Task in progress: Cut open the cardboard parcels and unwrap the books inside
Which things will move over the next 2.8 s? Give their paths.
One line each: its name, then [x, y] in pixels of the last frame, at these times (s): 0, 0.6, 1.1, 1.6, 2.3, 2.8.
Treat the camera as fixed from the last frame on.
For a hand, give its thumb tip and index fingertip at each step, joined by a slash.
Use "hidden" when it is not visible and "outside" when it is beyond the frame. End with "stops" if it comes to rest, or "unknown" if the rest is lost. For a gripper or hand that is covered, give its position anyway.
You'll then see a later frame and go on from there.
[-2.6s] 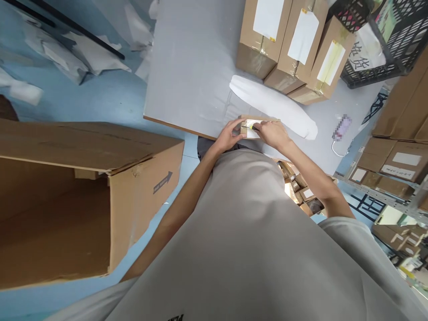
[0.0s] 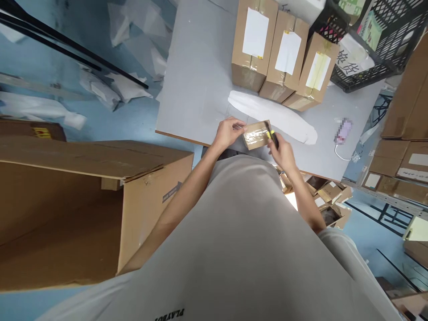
black and yellow utility knife: [274, 137] [253, 144] [251, 144] [267, 147] [274, 142] [273, 140]
left hand: [245, 129]/[246, 126] [247, 129]/[247, 126] [246, 129]/[246, 127] [245, 127]/[247, 125] [263, 140]/[269, 137] [264, 147]/[267, 137]
right hand: [269, 139]/[268, 134] [252, 148]/[252, 137] [253, 150]/[252, 141] [264, 149]/[266, 140] [274, 144]/[273, 135] [274, 144]/[273, 138]

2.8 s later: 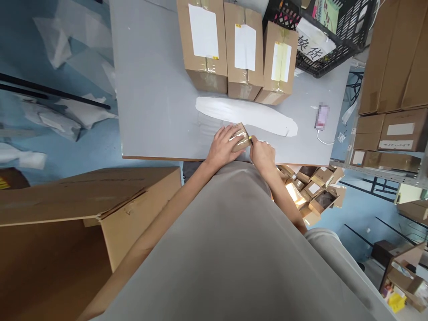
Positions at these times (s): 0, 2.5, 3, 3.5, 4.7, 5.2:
small cardboard parcel: [239, 138] [224, 140] [222, 141] [216, 141] [226, 142] [225, 144]
black and yellow utility knife: [251, 141] [239, 156] [217, 151] [141, 162] [254, 141] [255, 153]
left hand: [244, 151]/[245, 139] [205, 138]/[204, 144] [206, 139]/[203, 137] [209, 142]/[207, 134] [207, 142]/[203, 137] [209, 149]/[203, 141]
right hand: [253, 145]/[251, 139] [244, 136]/[245, 144] [242, 138]/[240, 135] [216, 143]/[218, 141] [255, 138]/[257, 134] unknown

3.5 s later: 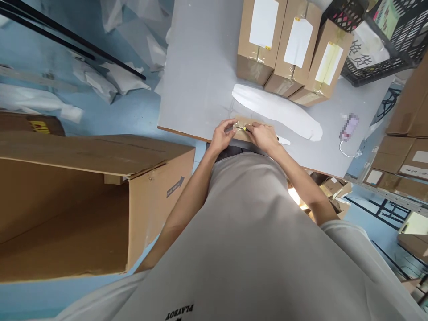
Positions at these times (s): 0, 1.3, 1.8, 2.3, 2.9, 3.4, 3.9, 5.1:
small cardboard parcel: [246, 130] [254, 133] [252, 135] [255, 137] [253, 133] [251, 136] [254, 134] [268, 145]
black and yellow utility knife: [248, 130] [296, 137] [306, 148] stops
white foam wrapping sheet: hidden hidden hidden hidden [250, 134] [250, 134] [255, 133] [265, 116]
green and yellow booklet: hidden hidden hidden hidden hidden [250, 133] hidden [263, 123]
left hand: [239, 130]/[237, 122] [236, 129]/[233, 124] [236, 137]/[232, 128] [244, 135]/[241, 134] [240, 148]/[245, 135] [234, 145]/[230, 134] [243, 139]/[252, 129] [251, 118]/[248, 117]
right hand: [247, 132]/[247, 130] [280, 135]/[281, 132] unknown

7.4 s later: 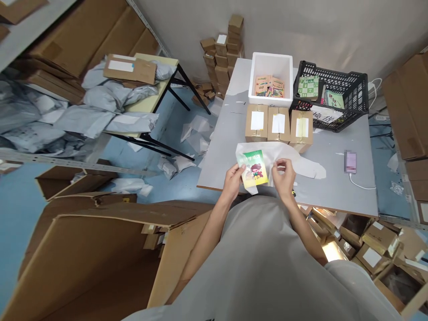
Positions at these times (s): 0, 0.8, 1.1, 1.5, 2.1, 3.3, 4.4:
white foam wrapping sheet: [267, 158] [249, 170] [257, 178] stops
green and yellow booklet: [255, 169] [268, 164] [268, 163] [262, 162] [269, 155] [244, 189] [241, 188]
left hand: [247, 164]/[249, 164] [238, 161]/[239, 169] [246, 160]/[243, 156] [257, 165]/[258, 164] [268, 176]/[268, 164] [228, 193]/[234, 185] [225, 195]/[232, 186]
right hand: [276, 164]/[276, 164] [275, 166]/[274, 167] [275, 165]/[273, 165] [271, 166]/[271, 164] [262, 170]/[263, 163] [249, 199]/[248, 192] [246, 195]/[248, 188]

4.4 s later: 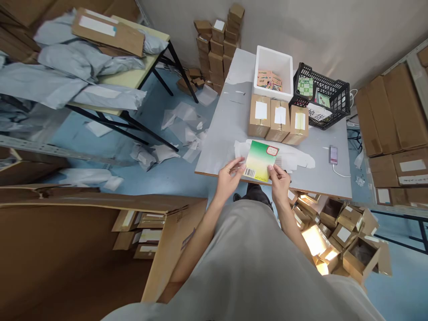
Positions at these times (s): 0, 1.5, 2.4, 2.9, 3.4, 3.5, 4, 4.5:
green and yellow booklet: [260, 161] [274, 174] [246, 171] [254, 172] [259, 166] [258, 165] [258, 156] [260, 142]
left hand: [249, 166]/[249, 162] [267, 185]/[273, 182] [253, 174]/[255, 176] [248, 173]/[243, 173] [245, 165]/[247, 164] [245, 164]/[247, 160] [246, 151]/[245, 155] [254, 145]/[251, 141]
right hand: [268, 165]/[263, 164] [266, 172]/[261, 165] [242, 188]/[237, 184] [269, 175]/[264, 174] [272, 170]/[270, 167] [273, 169]/[268, 165] [269, 158]/[264, 162] [267, 152]/[268, 145]

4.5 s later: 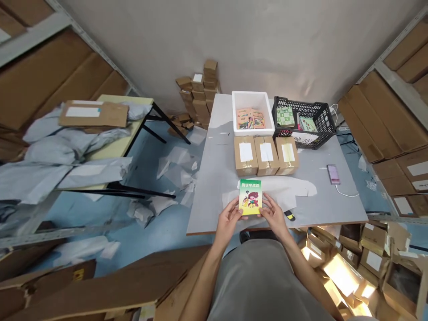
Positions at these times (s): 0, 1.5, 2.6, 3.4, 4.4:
white foam wrapping sheet: [265, 198] [259, 204] [263, 223] [250, 249] [264, 254]
green and yellow booklet: [250, 197] [256, 119] stops
right hand: [259, 208]/[261, 193] [284, 201]/[289, 200] [299, 210]/[297, 197] [239, 284]/[249, 267] [265, 236]/[265, 224]

